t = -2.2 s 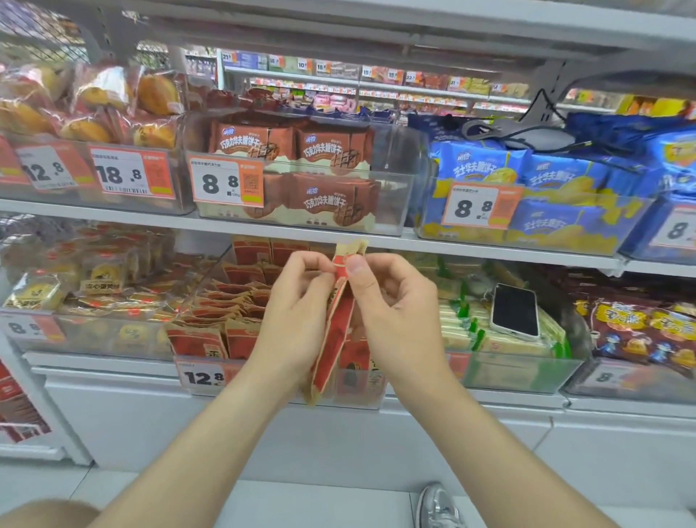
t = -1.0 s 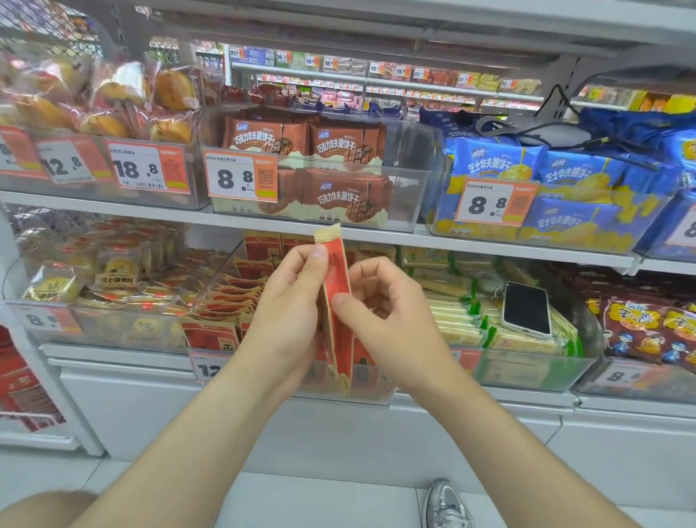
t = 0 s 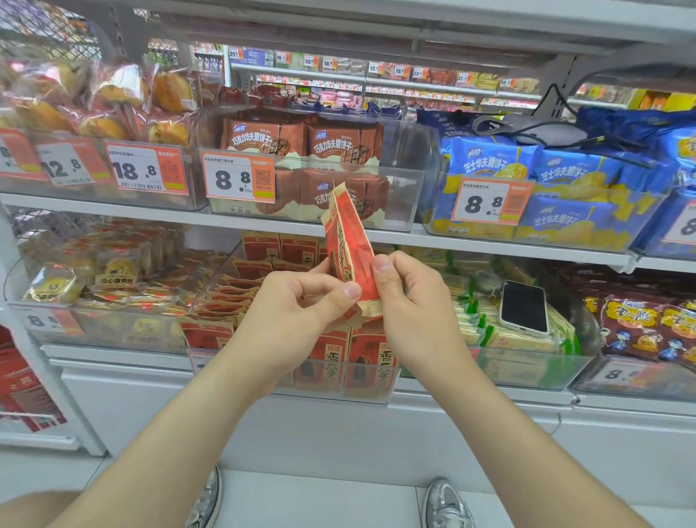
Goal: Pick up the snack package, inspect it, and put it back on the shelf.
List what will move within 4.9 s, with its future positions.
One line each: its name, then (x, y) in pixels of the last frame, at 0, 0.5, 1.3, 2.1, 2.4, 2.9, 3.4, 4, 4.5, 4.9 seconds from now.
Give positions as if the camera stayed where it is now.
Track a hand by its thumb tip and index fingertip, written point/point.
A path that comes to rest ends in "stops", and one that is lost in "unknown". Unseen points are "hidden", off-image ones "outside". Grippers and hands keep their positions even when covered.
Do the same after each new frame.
red and tan sunflower seed packet: (350, 250) (350, 247) (342, 254) (341, 331) (344, 331) (339, 339) (356, 342) (313, 308) (349, 276) (351, 279)
left hand: (357, 295)/(368, 304) (341, 285)/(355, 252) (323, 277)/(341, 257) (331, 288)/(356, 287) (331, 283)/(353, 276) (333, 287)/(311, 269) (346, 290)/(343, 297) (309, 262)/(296, 281) (356, 314)/(329, 309) (345, 313)/(337, 312)
right hand: (378, 257)/(377, 294) (358, 276)/(363, 280) (370, 278)/(363, 276) (356, 316)/(345, 324) (362, 299)/(355, 306) (367, 288)/(361, 297) (366, 265)/(356, 287) (324, 307)/(321, 310) (353, 279)/(361, 275) (362, 276)/(357, 273)

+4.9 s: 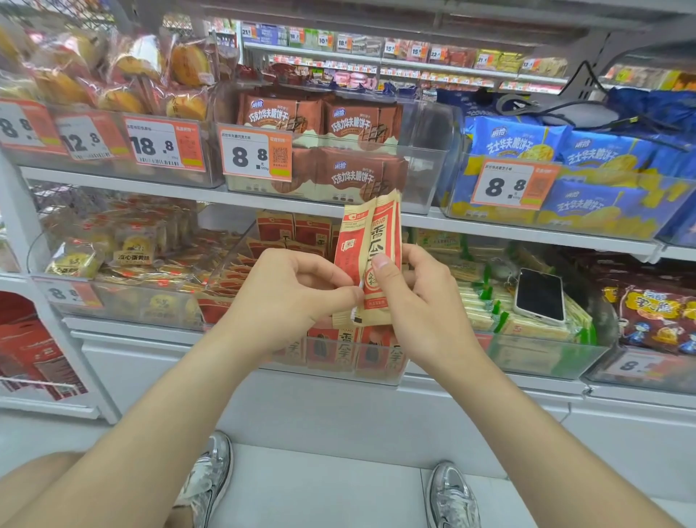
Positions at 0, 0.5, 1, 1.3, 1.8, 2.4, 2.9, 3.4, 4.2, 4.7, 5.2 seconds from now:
red and tan sunflower seed packet: (369, 258) (356, 239) (355, 245) (348, 272) (365, 307) (391, 266) (347, 246) hidden hidden hidden hidden
left hand: (362, 292)/(354, 291) (366, 261)/(348, 283) (365, 263)/(334, 263) (349, 248)/(353, 259) (345, 259)/(369, 282) (352, 289)/(352, 303) (325, 274)/(320, 278) (317, 275)/(313, 291) (295, 275)/(307, 292) (296, 276)/(303, 300) (287, 264)/(300, 260)
right hand: (380, 256)/(375, 253) (369, 260)/(359, 254) (364, 274)/(373, 263) (337, 299)/(353, 299) (399, 239)/(397, 273) (412, 236)/(428, 215) (369, 242)/(372, 240) (363, 259)/(346, 250) (354, 259)/(344, 236) (348, 247)/(338, 245) (357, 248)/(343, 242)

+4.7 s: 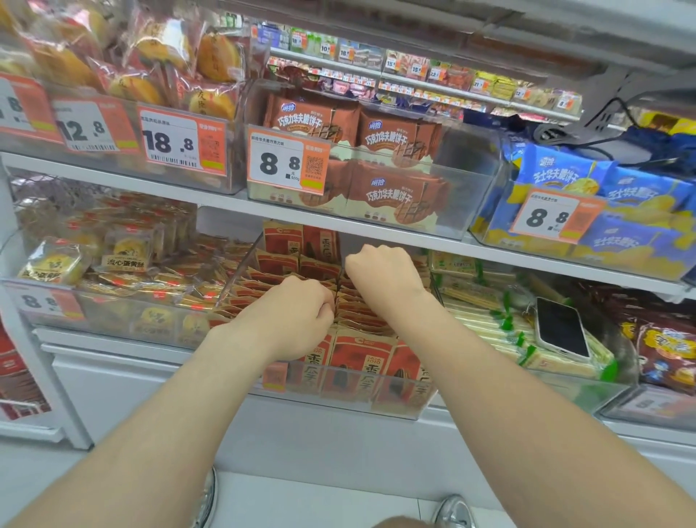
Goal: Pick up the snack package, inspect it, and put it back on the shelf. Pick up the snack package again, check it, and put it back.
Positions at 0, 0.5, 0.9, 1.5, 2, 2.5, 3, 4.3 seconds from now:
red and tan sunflower seed packet: hidden hidden hidden (372, 249) (407, 334) (405, 330) (420, 264) (395, 253)
left hand: (320, 299)/(328, 326) (311, 285)/(322, 280) (309, 293)/(311, 297) (358, 208)/(367, 220) (431, 255)/(411, 277) (402, 260)/(417, 285) (417, 284)/(409, 271) (383, 271)/(380, 256)
right hand: (374, 268)/(361, 265) (385, 271)/(370, 263) (378, 282)/(369, 282) (398, 200)/(392, 180) (441, 252)/(414, 267) (418, 279)/(412, 269) (435, 268)/(423, 299) (422, 317)/(427, 279)

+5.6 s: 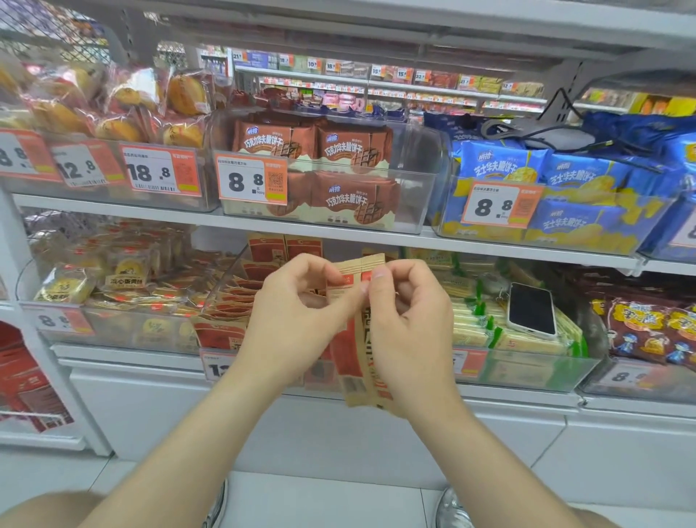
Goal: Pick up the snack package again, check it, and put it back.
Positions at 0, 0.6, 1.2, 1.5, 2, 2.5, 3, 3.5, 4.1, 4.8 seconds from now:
red and tan sunflower seed packet: (357, 332) (344, 333) (354, 286) (352, 289) (352, 294) (349, 284) (348, 272) (347, 283) (367, 304) (391, 325)
left hand: (365, 283)/(342, 286) (339, 275)/(343, 281) (367, 309)/(336, 314) (359, 309)/(338, 313) (356, 321)/(334, 302) (348, 325)/(331, 311) (350, 286)/(341, 297) (350, 314)/(332, 305) (356, 277)/(367, 288) (383, 320)/(392, 327)
right hand: (380, 267)/(375, 281) (380, 271)/(371, 265) (371, 287)/(353, 303) (363, 283)/(349, 299) (363, 280)/(348, 299) (347, 301)/(335, 290) (368, 278)/(341, 262) (364, 301)/(344, 280) (383, 281)/(371, 295) (405, 260)/(411, 287)

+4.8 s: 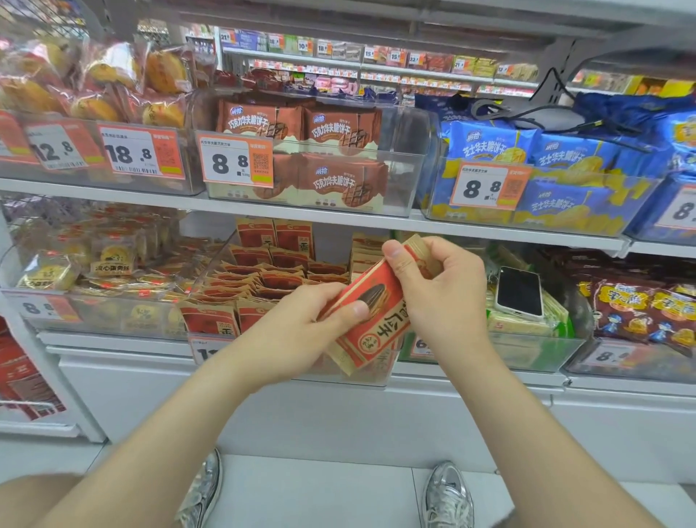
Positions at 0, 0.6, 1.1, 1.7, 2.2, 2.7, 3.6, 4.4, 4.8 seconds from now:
red and tan sunflower seed packet: (376, 306) (345, 257) (354, 255) (311, 243) hidden hidden hidden hidden hidden
red and tan sunflower seed packet: hidden hidden hidden hidden hidden hidden (366, 292) (387, 253) (382, 299)
left hand: (368, 300)/(378, 307) (323, 258)/(334, 265) (330, 299)/(326, 278) (318, 313)/(301, 293) (317, 311)/(300, 297) (310, 311)/(285, 315) (329, 303)/(351, 283) (330, 267)/(345, 257) (377, 255)/(377, 260)
right hand: (391, 240)/(396, 268) (355, 289)/(364, 265) (363, 259)/(382, 214) (326, 244)/(325, 242) (337, 265)/(333, 246) (316, 264)/(334, 242) (385, 318)/(377, 319) (411, 222)/(413, 218) (395, 232)/(388, 240)

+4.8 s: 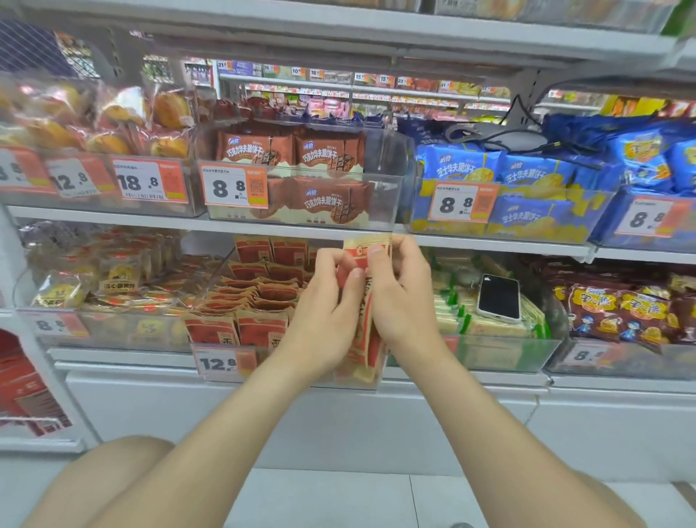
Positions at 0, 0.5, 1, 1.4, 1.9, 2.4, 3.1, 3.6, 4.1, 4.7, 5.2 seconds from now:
red and tan sunflower seed packet: (364, 305) (380, 336) (362, 330) (357, 323) (349, 303) (368, 299) (362, 295) (363, 271) (351, 263) (365, 349) (371, 346)
left hand: (358, 266)/(359, 270) (387, 275)/(379, 295) (355, 280)/(370, 297) (341, 277)/(356, 287) (336, 266)/(350, 285) (368, 318)/(376, 331) (360, 319)/(377, 328) (358, 312)/(367, 317) (355, 305)/(359, 307) (353, 313)/(373, 321) (353, 302)/(375, 301)
right hand: (374, 246)/(368, 253) (386, 274)/(374, 279) (371, 281)/(369, 290) (359, 307)/(355, 290) (354, 338)/(350, 282) (378, 294)/(370, 334) (369, 306)/(388, 284) (382, 325)/(416, 264) (386, 309)/(373, 316) (384, 299)/(375, 313) (410, 290)/(378, 300)

